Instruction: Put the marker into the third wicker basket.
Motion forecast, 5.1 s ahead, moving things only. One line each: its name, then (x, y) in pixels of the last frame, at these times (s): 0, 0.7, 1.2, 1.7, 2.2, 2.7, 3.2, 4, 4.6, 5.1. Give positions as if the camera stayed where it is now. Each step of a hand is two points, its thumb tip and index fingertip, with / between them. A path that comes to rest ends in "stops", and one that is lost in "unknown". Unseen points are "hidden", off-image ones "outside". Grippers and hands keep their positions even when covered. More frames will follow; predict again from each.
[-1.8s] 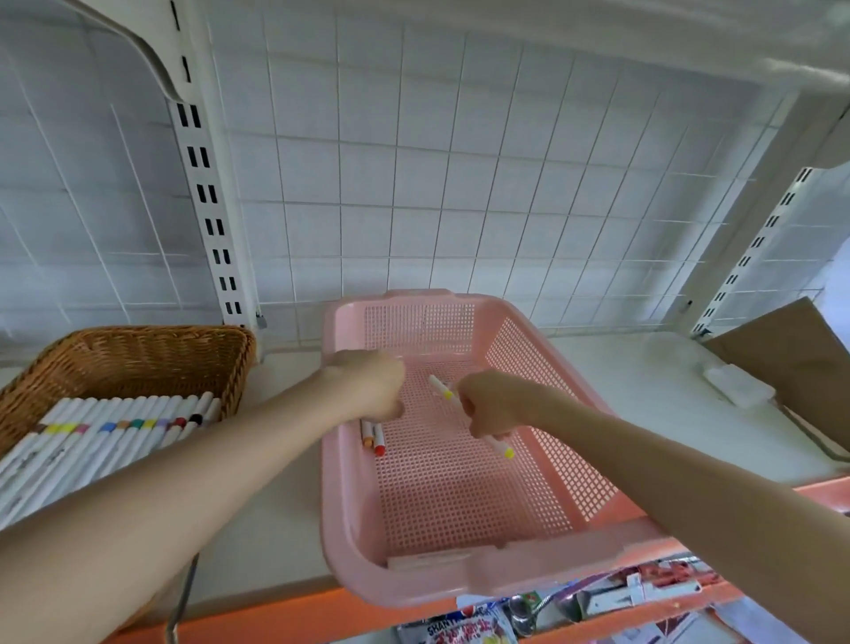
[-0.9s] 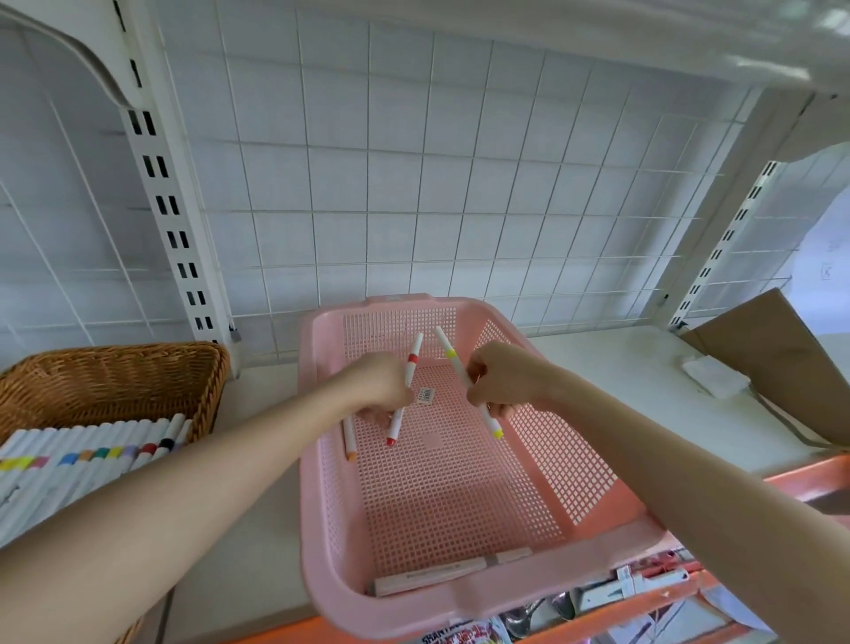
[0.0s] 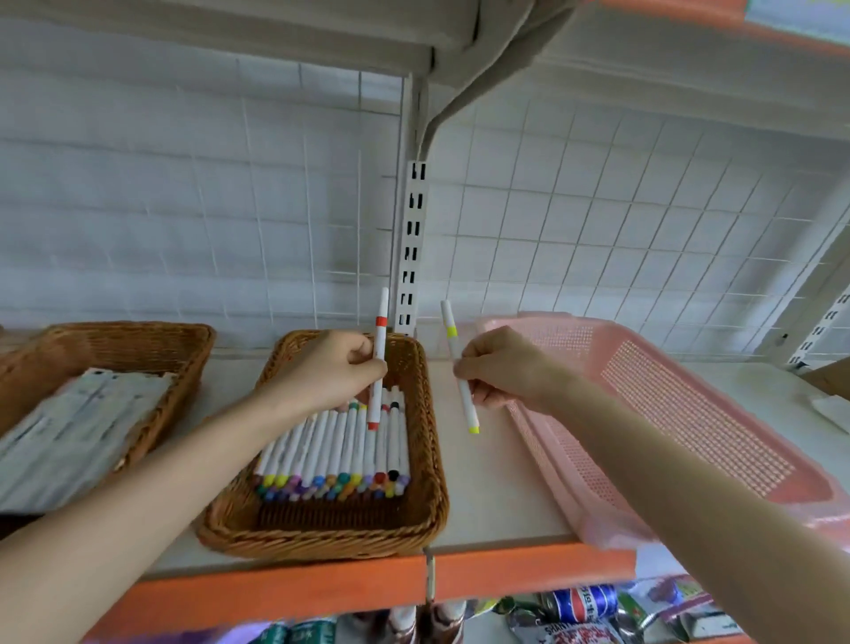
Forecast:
white marker with yellow band: (461, 368) (406, 420) (408, 432) stops
white marker with red band: (379, 359) (323, 404) (330, 413) (370, 421) (379, 431) (381, 428) (388, 428) stops
white marker with orange band: (523, 413) (523, 413) (523, 413) (523, 413) (523, 413) (523, 413) (523, 413) (523, 413) (580, 415) (640, 410)
left hand: (381, 359)/(375, 377) (327, 404)/(321, 420) (335, 416)/(327, 430) (377, 414)/(369, 416) (376, 424)/(363, 439) (389, 461)/(393, 420) (392, 459)/(408, 409) (553, 379)/(550, 352) (584, 391)/(577, 383) (631, 499)/(615, 497)
right hand: (458, 372)/(467, 380) (413, 417)/(408, 427) (395, 410)/(398, 417) (401, 462)/(403, 440) (408, 461)/(408, 444) (404, 470)/(404, 451) (410, 459)/(417, 437) (552, 432)/(521, 422) (620, 431)/(587, 414) (667, 434)/(663, 433)

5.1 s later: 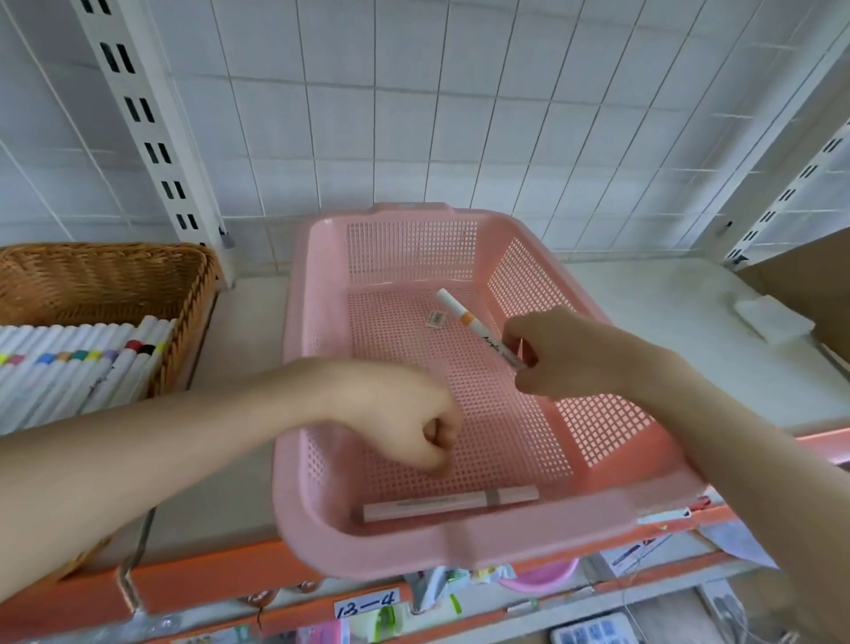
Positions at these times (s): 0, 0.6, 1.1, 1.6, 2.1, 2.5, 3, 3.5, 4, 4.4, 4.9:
white marker with orange band: (490, 340) (494, 339) (524, 276) (334, 251) (39, 315) (38, 381) (33, 397) (1, 412) outside outside outside
white marker with gray band: (450, 503) (442, 486) (445, 362) (172, 249) outside outside outside outside outside (19, 397) (22, 401)
left hand: (449, 460)/(435, 455) (437, 483)/(413, 459) (445, 356)/(428, 363) (189, 255)/(187, 278) outside outside outside outside outside outside/(53, 358) (20, 462)/(83, 377)
right hand: (521, 370)/(516, 369) (507, 361)/(522, 367) (527, 298)/(528, 309) (355, 247)/(349, 263) (84, 306)/(72, 322) (87, 357)/(65, 388) (92, 358)/(73, 375) (53, 398)/(89, 418) (60, 403)/(96, 420) (49, 400)/(88, 404) (43, 400)/(65, 375)

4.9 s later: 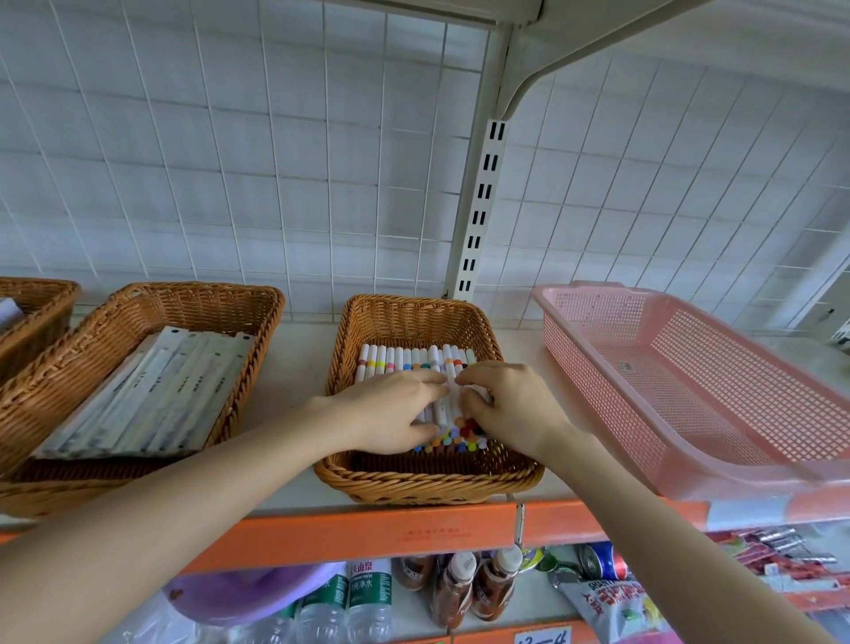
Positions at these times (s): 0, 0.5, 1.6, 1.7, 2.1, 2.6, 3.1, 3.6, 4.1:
left hand: (445, 424)/(455, 377) (463, 428)/(458, 374) (471, 424)/(494, 388) (472, 425)/(494, 390) (474, 423)/(497, 391) (481, 424)/(495, 391) (481, 427)/(496, 392) (402, 442)/(430, 374) (404, 436)/(412, 390)
right hand: (465, 384)/(452, 374) (492, 384)/(480, 382) (431, 340)/(443, 356) (430, 341)/(443, 356) (428, 343)/(437, 361) (429, 342)/(445, 356) (429, 343)/(440, 362) (406, 335)/(420, 346) (392, 341)/(409, 356)

